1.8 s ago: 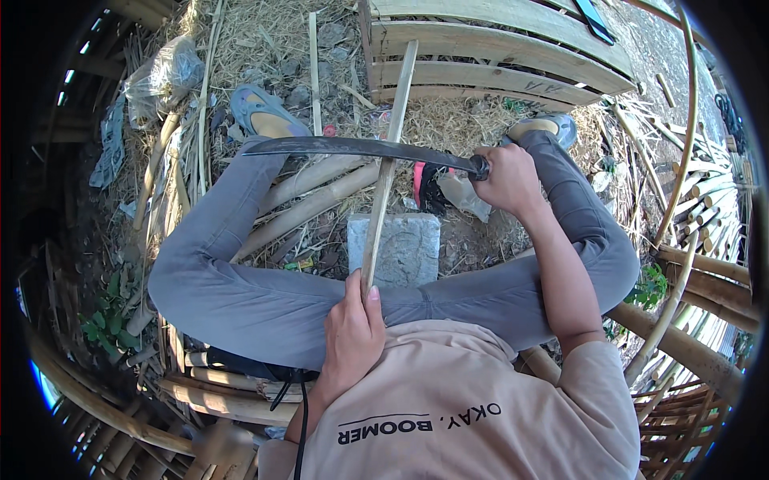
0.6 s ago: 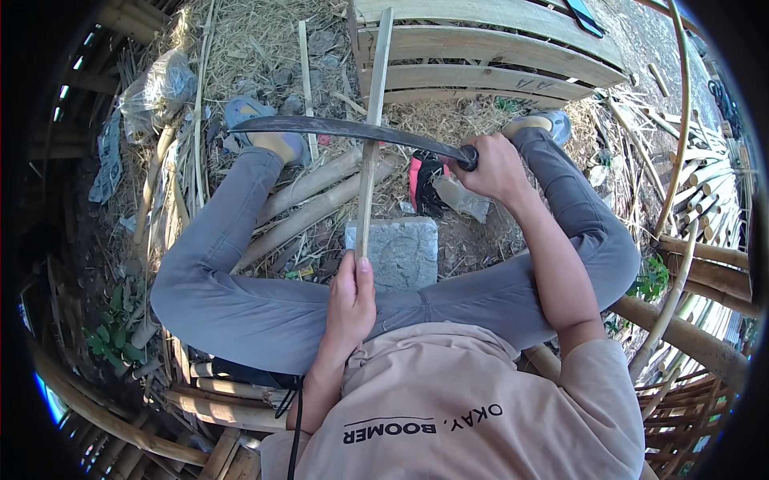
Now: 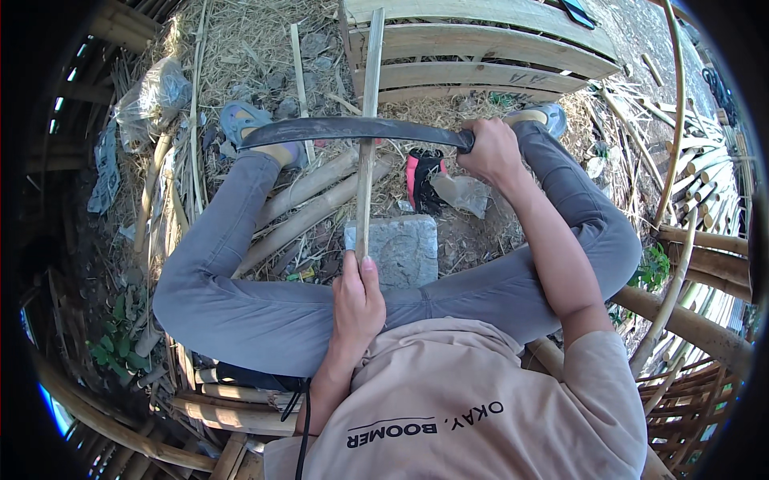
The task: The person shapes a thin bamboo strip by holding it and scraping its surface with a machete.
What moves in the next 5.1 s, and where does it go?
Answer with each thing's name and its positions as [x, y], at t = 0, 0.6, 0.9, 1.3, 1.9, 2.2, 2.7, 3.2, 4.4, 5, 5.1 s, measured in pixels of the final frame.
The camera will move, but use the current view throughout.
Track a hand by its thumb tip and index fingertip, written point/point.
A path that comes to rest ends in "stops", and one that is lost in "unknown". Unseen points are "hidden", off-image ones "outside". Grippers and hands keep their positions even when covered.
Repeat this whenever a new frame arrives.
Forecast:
thin bamboo strip: [368, 144] [369, 138] [367, 140] [372, 151] [359, 150] [359, 140] [348, 151] [350, 148] [383, 143] stops
machete with dark curved blade: [367, 127] [360, 141] [362, 139] [380, 134] [373, 129] [391, 101] [356, 140] [404, 73] [382, 110] [388, 114] [396, 104]
left hand: [371, 259]/[366, 263] [365, 258]/[369, 271] [362, 257]/[368, 271] [366, 254]/[369, 267] [364, 255]/[370, 264] [360, 257]/[368, 271] [355, 257]/[367, 270] [358, 260]/[367, 271] [374, 256]/[376, 265] stops
right hand: [468, 151]/[466, 136] [456, 157]/[457, 144] [457, 151]/[459, 138] [470, 145]/[469, 129] [469, 143]/[468, 127] [481, 131]/[483, 118] [462, 147]/[458, 132] [485, 129]/[486, 115] [491, 142]/[491, 133] [479, 141]/[478, 128] [482, 139]/[481, 125]

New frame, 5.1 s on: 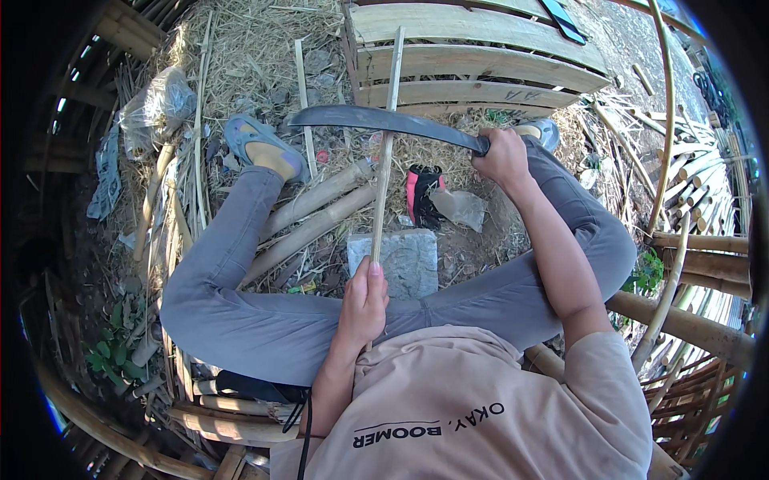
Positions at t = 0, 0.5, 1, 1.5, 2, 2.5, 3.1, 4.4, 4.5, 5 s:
machete with dark curved blade: [396, 121] [429, 85] [399, 117] [395, 124] [424, 84] [424, 81] [414, 101] [402, 103] [394, 120] [425, 72]
left hand: [375, 263]/[384, 280] [367, 263]/[380, 281] [371, 264]/[382, 286] [364, 262]/[380, 285] [386, 273]/[381, 277] [381, 272]/[381, 279] [388, 272]/[383, 278] [365, 285]/[357, 263] stops
right hand: [479, 154]/[478, 141] [499, 139]/[500, 130] [480, 151]/[480, 141] [485, 148]/[485, 138] [510, 128]/[510, 118] [506, 125]/[507, 113] [504, 133]/[505, 123] [504, 140]/[503, 126] [502, 147]/[498, 132] [508, 126]/[512, 117]

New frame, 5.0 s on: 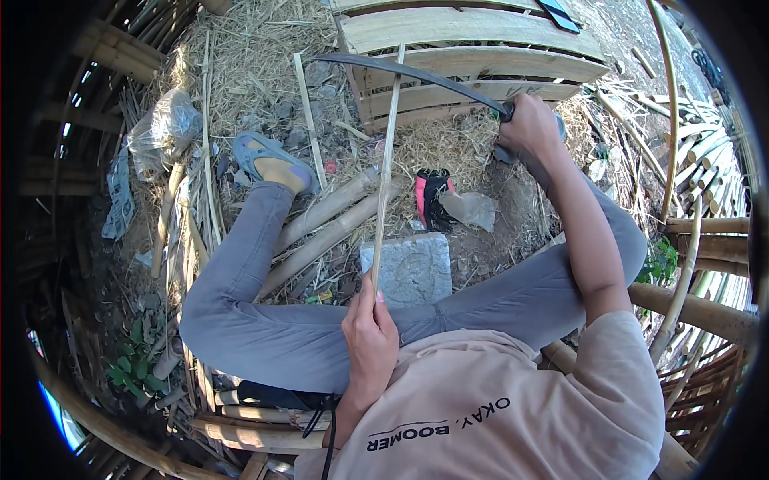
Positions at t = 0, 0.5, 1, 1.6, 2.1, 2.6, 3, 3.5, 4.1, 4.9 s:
machete with dark curved blade: [423, 76] [396, 132] [420, 78] [458, 29] [396, 139] [427, 78] [427, 82] [397, 141] [396, 141] [411, 115]
right hand: [510, 123]/[514, 114] [499, 147]/[496, 130] [508, 123]/[508, 110] [546, 101]/[546, 89] [496, 144]/[494, 128] [518, 113]/[520, 105] [520, 119]/[518, 104] [493, 148]/[493, 131] [501, 143]/[495, 127] [504, 128]/[504, 115]

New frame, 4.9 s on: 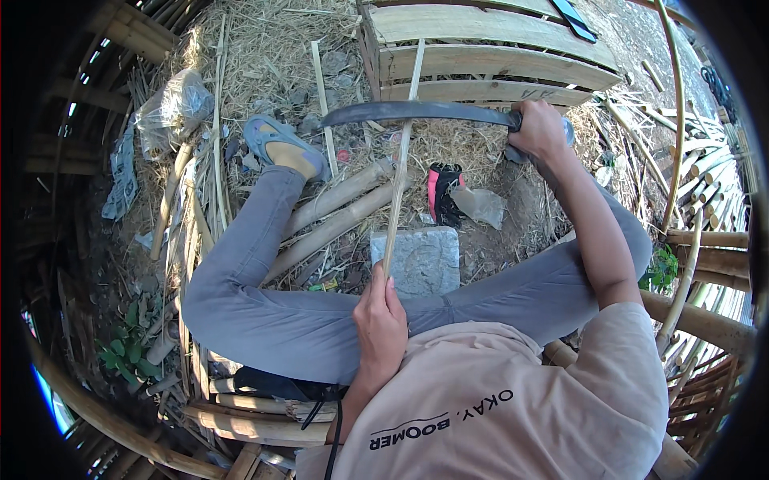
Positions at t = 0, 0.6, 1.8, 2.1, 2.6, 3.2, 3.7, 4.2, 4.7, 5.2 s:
thin bamboo strip: [400, 172] [406, 172] [396, 163] [397, 162] [397, 160] [406, 142] [390, 150] [408, 158] [423, 166] [427, 161]
machete with dark curved blade: [430, 109] [409, 146] [415, 125] [441, 79] [521, 56] [519, 53] [394, 115] [411, 139] [433, 149] [440, 125]
left hand: [390, 282]/[380, 261] [391, 283]/[382, 265] [389, 273]/[378, 252] [389, 274]/[379, 252] [394, 260]/[394, 250] [402, 200]/[413, 203] [389, 218]/[394, 234] [409, 231]/[405, 240] [418, 238]/[413, 245] [422, 241]/[420, 252]
right hand: [520, 128]/[520, 116] [508, 146]/[500, 128] [511, 139]/[507, 122] [526, 120]/[525, 109] [509, 167]/[527, 189] [497, 148]/[511, 168] [453, 176]/[471, 180] [498, 171]/[504, 163] [528, 172]/[521, 153] [532, 147]/[532, 132]

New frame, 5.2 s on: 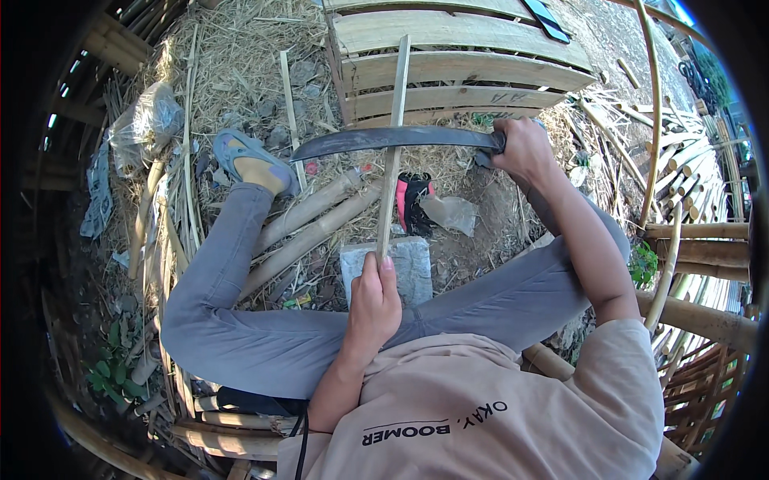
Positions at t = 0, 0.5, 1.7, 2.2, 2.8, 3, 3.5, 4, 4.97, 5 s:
thin bamboo strip: [390, 175] [387, 173] [379, 173] [376, 173] [374, 177] [374, 175] [381, 177] [385, 179] [391, 171] [390, 172]
machete with dark curved blade: [406, 136] [403, 142] [390, 151] [393, 149] [381, 160] [414, 104] [384, 161] [427, 100] [400, 148] [397, 153]
right hand: [501, 153]/[501, 138] [498, 158]/[494, 139] [485, 159]/[481, 139] [494, 156]/[493, 143] [479, 161]/[480, 145] [499, 143]/[501, 128] [483, 168]/[483, 152] [505, 146]/[507, 131] [495, 159]/[494, 145] [492, 162]/[490, 147]

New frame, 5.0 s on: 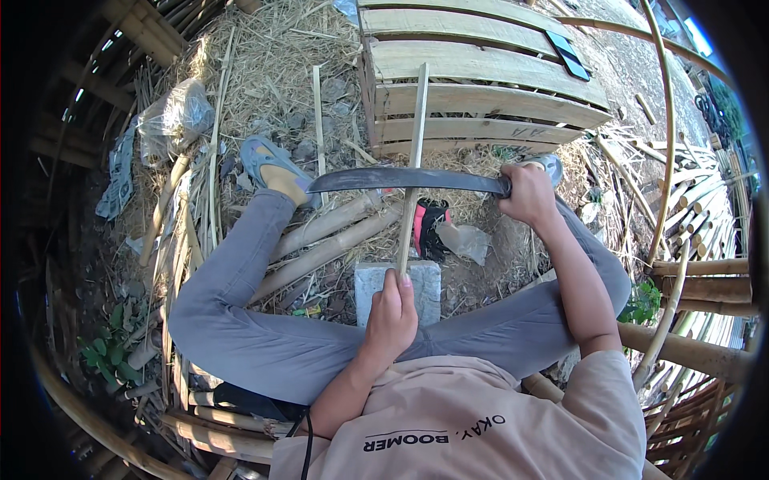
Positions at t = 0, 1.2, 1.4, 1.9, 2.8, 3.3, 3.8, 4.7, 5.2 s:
thin bamboo strip: [411, 196] [403, 195] [402, 195] [405, 210] [398, 213] [395, 215] [390, 205] [389, 190] [401, 201]
machete with dark curved blade: [418, 178] [457, 128] [410, 170] [443, 128] [440, 122] [426, 145] [423, 140] [392, 215] [432, 123]
left hand: [406, 277]/[404, 283] [402, 279]/[395, 281] [401, 277]/[397, 282] [396, 293]/[397, 304] [387, 294]/[393, 308] [387, 296]/[393, 310] [382, 311]/[385, 324] [392, 302]/[382, 305] [400, 306]/[391, 311]
right hand: [507, 193]/[506, 179] [529, 170]/[530, 158] [502, 186]/[505, 171] [517, 170]/[518, 156] [518, 162]/[517, 144] [518, 160]/[517, 145] [523, 165]/[521, 145] [503, 211]/[504, 194] [530, 183]/[527, 162]

